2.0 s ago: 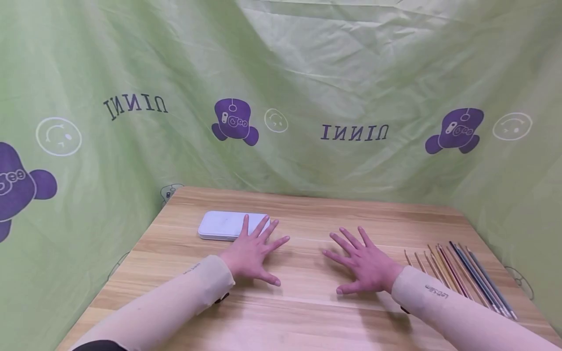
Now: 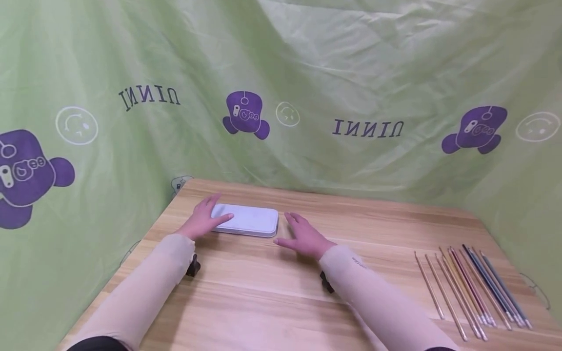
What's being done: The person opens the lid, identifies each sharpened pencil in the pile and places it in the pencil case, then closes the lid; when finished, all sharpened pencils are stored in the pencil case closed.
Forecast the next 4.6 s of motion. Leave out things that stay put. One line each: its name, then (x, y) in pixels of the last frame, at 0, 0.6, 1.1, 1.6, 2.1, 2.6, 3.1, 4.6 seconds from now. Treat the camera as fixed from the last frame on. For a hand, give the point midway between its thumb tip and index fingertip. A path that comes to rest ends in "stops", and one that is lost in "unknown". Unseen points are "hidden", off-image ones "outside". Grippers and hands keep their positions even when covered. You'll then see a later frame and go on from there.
pale blue pencil case: (244, 220) (247, 221) (264, 231) (284, 246) (288, 251) (290, 253) (292, 248) (299, 246)
left hand: (224, 205) (222, 209) (237, 221) (256, 242) (261, 247) (263, 248) stops
right hand: (281, 227) (275, 227) (297, 239) (320, 262) (324, 265) (297, 260) (296, 254) (304, 216)

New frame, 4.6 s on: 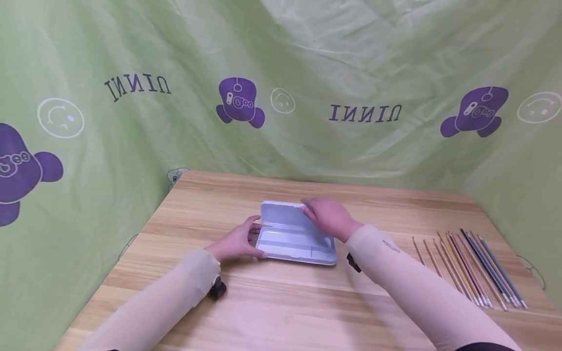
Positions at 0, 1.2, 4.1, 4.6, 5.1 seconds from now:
right hand: (302, 207) (322, 193) unknown

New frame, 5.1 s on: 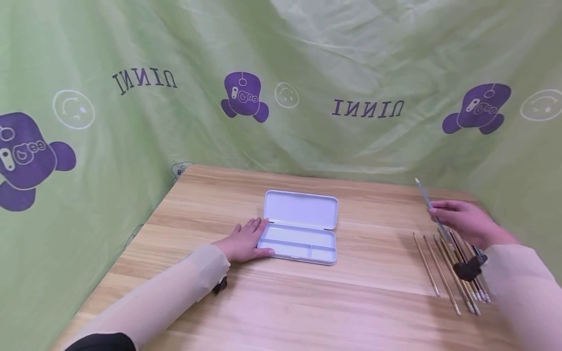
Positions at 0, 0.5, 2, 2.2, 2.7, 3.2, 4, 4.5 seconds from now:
light blue pencil: (435, 214) (378, 207) (304, 227) (303, 229) (298, 234) (298, 240) stops
right hand: (433, 211) (377, 205) (303, 229) (300, 232) (293, 236) (295, 237) (344, 218) (393, 216)

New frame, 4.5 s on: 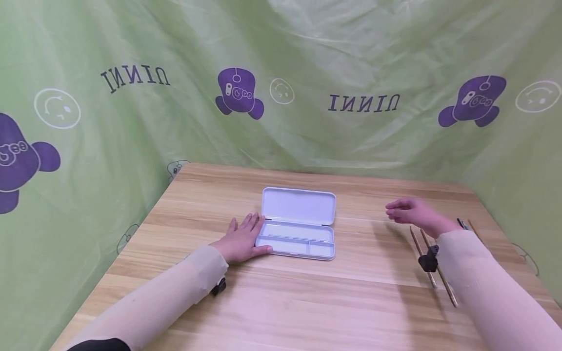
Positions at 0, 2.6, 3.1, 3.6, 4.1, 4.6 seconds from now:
light blue pencil: hidden hidden hidden (446, 223) (391, 203) (340, 203)

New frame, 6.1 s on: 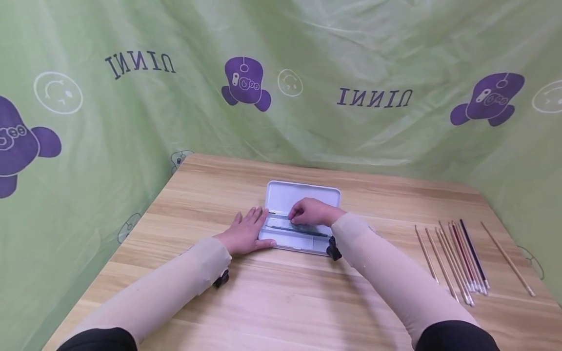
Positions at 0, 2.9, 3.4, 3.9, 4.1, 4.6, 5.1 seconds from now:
red pencil: (467, 256) (467, 256) (467, 256) (467, 256) (467, 256) (461, 250) (459, 248)

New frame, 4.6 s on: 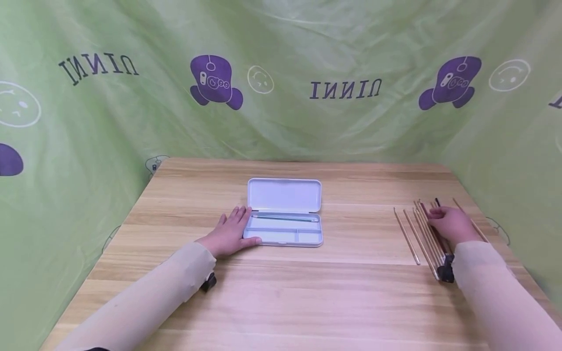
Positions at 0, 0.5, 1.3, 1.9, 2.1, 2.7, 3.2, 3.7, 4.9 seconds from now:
red pencil: (436, 230) (433, 228) (383, 187) (329, 186) (313, 188) (289, 210) (287, 217) (284, 225) (284, 225)
right hand: (434, 217) (430, 216) (381, 180) (324, 180) (308, 183) (277, 208) (278, 217) (289, 212) (394, 195)

